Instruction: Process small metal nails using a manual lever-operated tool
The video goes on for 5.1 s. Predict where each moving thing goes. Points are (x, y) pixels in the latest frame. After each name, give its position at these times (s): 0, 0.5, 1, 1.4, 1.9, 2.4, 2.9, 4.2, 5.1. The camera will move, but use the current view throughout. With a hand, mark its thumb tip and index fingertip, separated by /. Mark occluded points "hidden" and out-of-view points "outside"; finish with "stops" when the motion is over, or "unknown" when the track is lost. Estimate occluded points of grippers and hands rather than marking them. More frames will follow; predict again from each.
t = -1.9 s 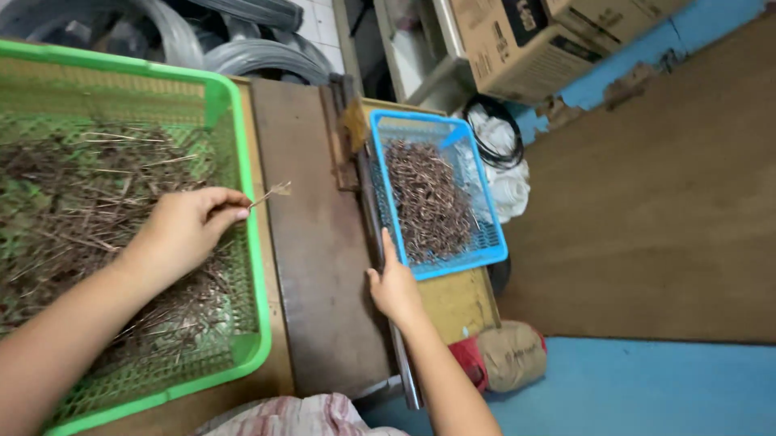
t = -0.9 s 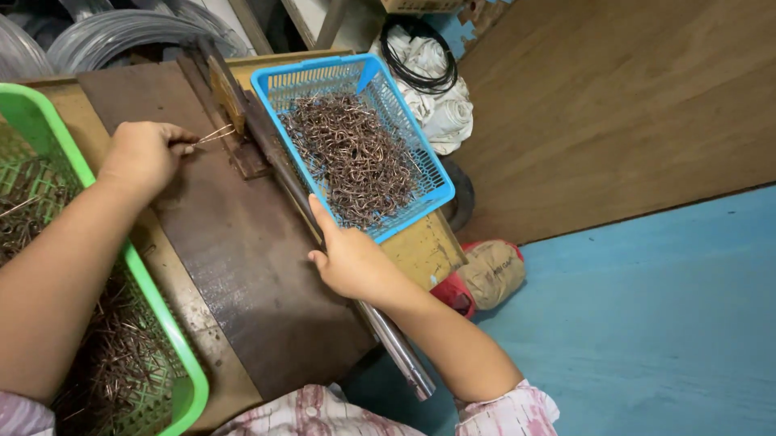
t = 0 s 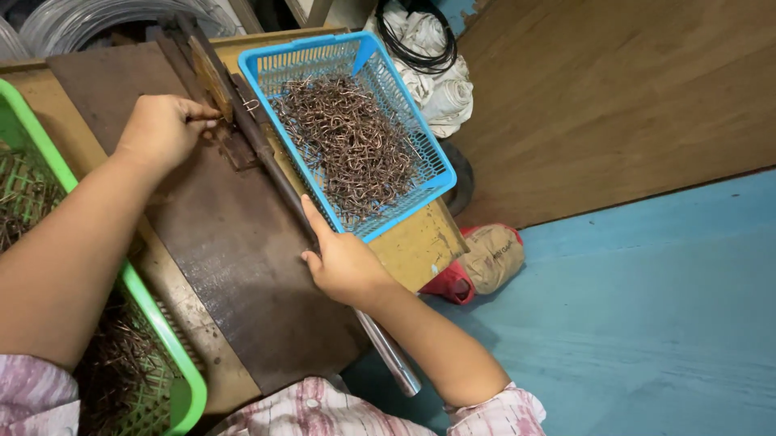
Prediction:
long steel lever handle: (304, 225) (303, 225) (306, 225) (310, 231) (305, 219) (304, 208) stops
left hand: (208, 122)/(219, 116) (209, 121)/(218, 115) (206, 124)/(213, 111) (350, 184)/(343, 151) (364, 195)/(355, 156) (363, 200)/(359, 161) (360, 199)/(360, 163) (357, 198)/(355, 161) (359, 196)/(353, 165)
right hand: (307, 255)/(306, 196) (307, 255)/(307, 197) (308, 254)/(311, 200) (301, 251)/(320, 241) (301, 254)/(319, 234) (313, 249)/(323, 239) stops

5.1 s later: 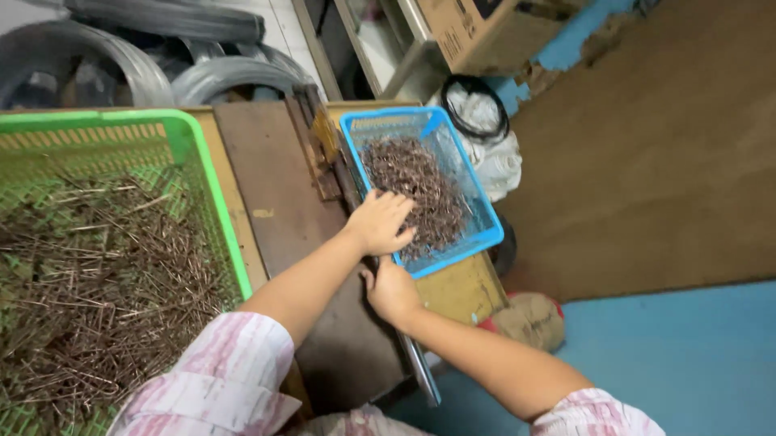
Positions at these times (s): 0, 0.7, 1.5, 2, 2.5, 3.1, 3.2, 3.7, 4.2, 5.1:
long steel lever handle: (367, 233) (367, 247) (369, 246) (369, 250) (368, 250) (366, 249) (366, 251) (383, 243) (371, 252) (369, 252)
U-shaped copper wire nail: (327, 170) (322, 161) (324, 157) (322, 162) (321, 162) (322, 163) (320, 165) (325, 192) (335, 163) hidden
left hand: (415, 234)/(413, 208) (315, 163)/(298, 143) (309, 162)/(305, 158) (310, 164)/(308, 160) (311, 164)/(309, 161) (313, 166)/(308, 160) (310, 166)/(307, 160) (313, 190)/(314, 186) (319, 180)/(319, 172) (258, 221)/(259, 227)
right hand: (364, 273)/(379, 269) (364, 272)/(376, 232) (365, 274)/(372, 233) (365, 276)/(371, 233) (368, 280)/(372, 234) (365, 282)/(368, 235) (365, 283)/(367, 235) (373, 272)/(382, 205) (368, 282)/(377, 233) (364, 278)/(376, 235)

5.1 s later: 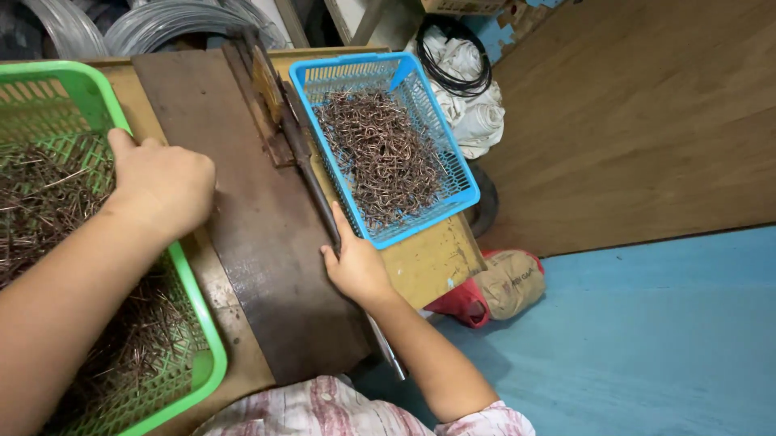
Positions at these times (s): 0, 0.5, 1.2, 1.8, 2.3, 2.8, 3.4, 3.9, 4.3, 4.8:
long steel lever handle: (329, 220) (328, 220) (336, 222) (336, 207) (339, 211) (339, 209) (339, 213) (340, 221) (339, 217) (328, 216)
U-shaped copper wire nail: hidden hidden hidden hidden hidden (60, 216) (55, 213) (51, 196) (67, 200) (194, 174)
left hand: (187, 195)/(193, 201) (275, 184)/(179, 73) (106, 230)/(2, 197) (151, 240)/(62, 203) (81, 263)/(100, 235) (80, 225)/(79, 207) (55, 204)/(77, 197) (94, 220)/(54, 184) (82, 226)/(69, 199) (169, 208)/(181, 198)
right hand: (325, 249)/(336, 201) (325, 247)/(336, 201) (328, 246)/(336, 199) (331, 235)/(339, 190) (332, 235)/(339, 192) (331, 235)/(339, 192) (331, 238)/(338, 195) (327, 243)/(335, 199) (331, 245)/(340, 200) (329, 251)/(329, 197)

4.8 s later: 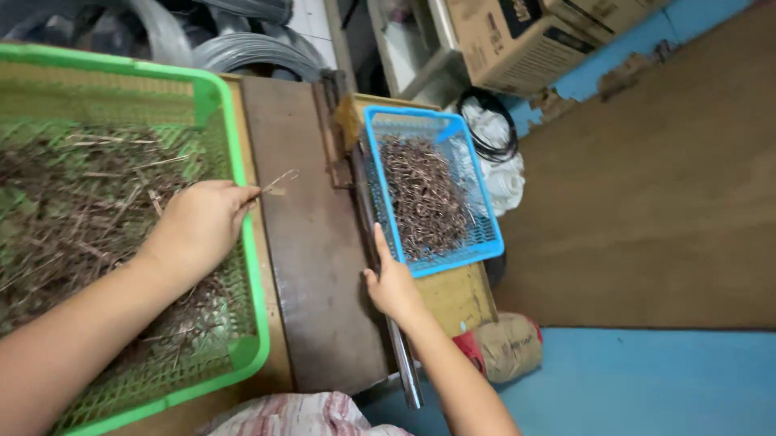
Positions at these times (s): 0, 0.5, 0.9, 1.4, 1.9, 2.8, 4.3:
long steel lever handle: (372, 242) (394, 239) (396, 236) (393, 235) (383, 239) (377, 245) (369, 238)
U-shaped copper wire nail: (276, 183) (320, 151) (319, 148) (331, 146) (348, 145) (349, 153) (349, 153)
left hand: (246, 207)/(256, 201) (291, 158)/(299, 159) (293, 155)/(299, 151) (312, 153)/(319, 147) (320, 152)/(326, 145) (317, 154)/(318, 129) (411, 234)/(419, 203)
right hand: (367, 274)/(377, 226) (383, 267)/(398, 207) (385, 268)/(398, 207) (385, 267)/(398, 206) (378, 269)/(386, 221) (374, 270)/(386, 226) (369, 269)/(379, 266)

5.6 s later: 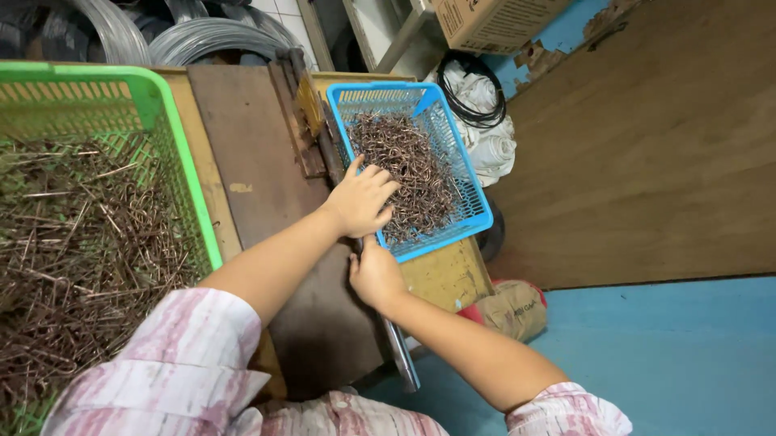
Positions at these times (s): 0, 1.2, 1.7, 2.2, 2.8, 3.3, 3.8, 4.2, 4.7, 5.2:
long steel lever handle: (353, 218) (347, 232) (348, 228) (374, 221) (357, 233) (354, 233) (352, 231) (353, 234) (360, 223) (361, 220)
U-shaped copper wire nail: (315, 142) (303, 134) (300, 134) (309, 166) (330, 177) hidden hidden hidden hidden hidden
left hand: (391, 211)/(395, 187) (292, 135)/(289, 130) (290, 139)/(288, 135) (287, 172)/(287, 167) (309, 185)/(304, 173) (254, 203)/(249, 207) (297, 242)/(257, 120) (216, 242)/(158, 185) (202, 239)/(123, 188) (206, 261)/(163, 210)
right hand: (353, 256)/(363, 250) (346, 263)/(351, 214) (347, 266)/(355, 206) (367, 254)/(374, 190) (352, 261)/(362, 215) (351, 260)/(362, 214) (349, 259)/(360, 214) (348, 259)/(360, 212) (354, 251)/(366, 206) (355, 247)/(365, 202)

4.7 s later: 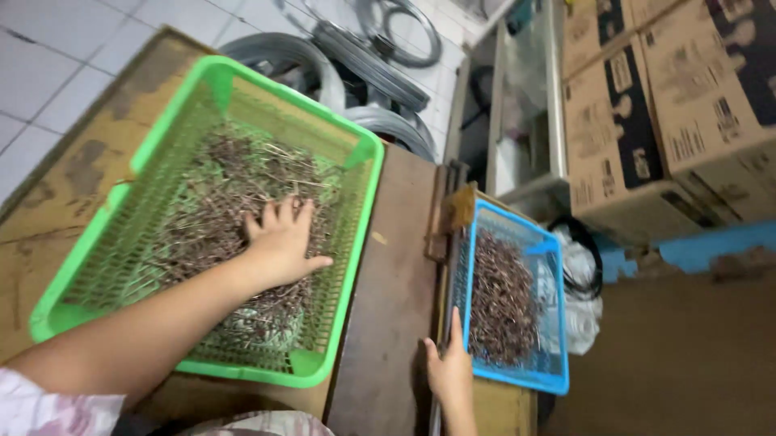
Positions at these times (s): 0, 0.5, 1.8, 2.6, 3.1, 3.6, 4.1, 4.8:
left hand: (331, 264)/(307, 201) (318, 281)/(314, 228) (312, 259)/(311, 236) (302, 242)/(307, 209) (291, 222)/(315, 217) (318, 281)/(319, 223) (312, 259)/(312, 247) (312, 235)/(321, 215)

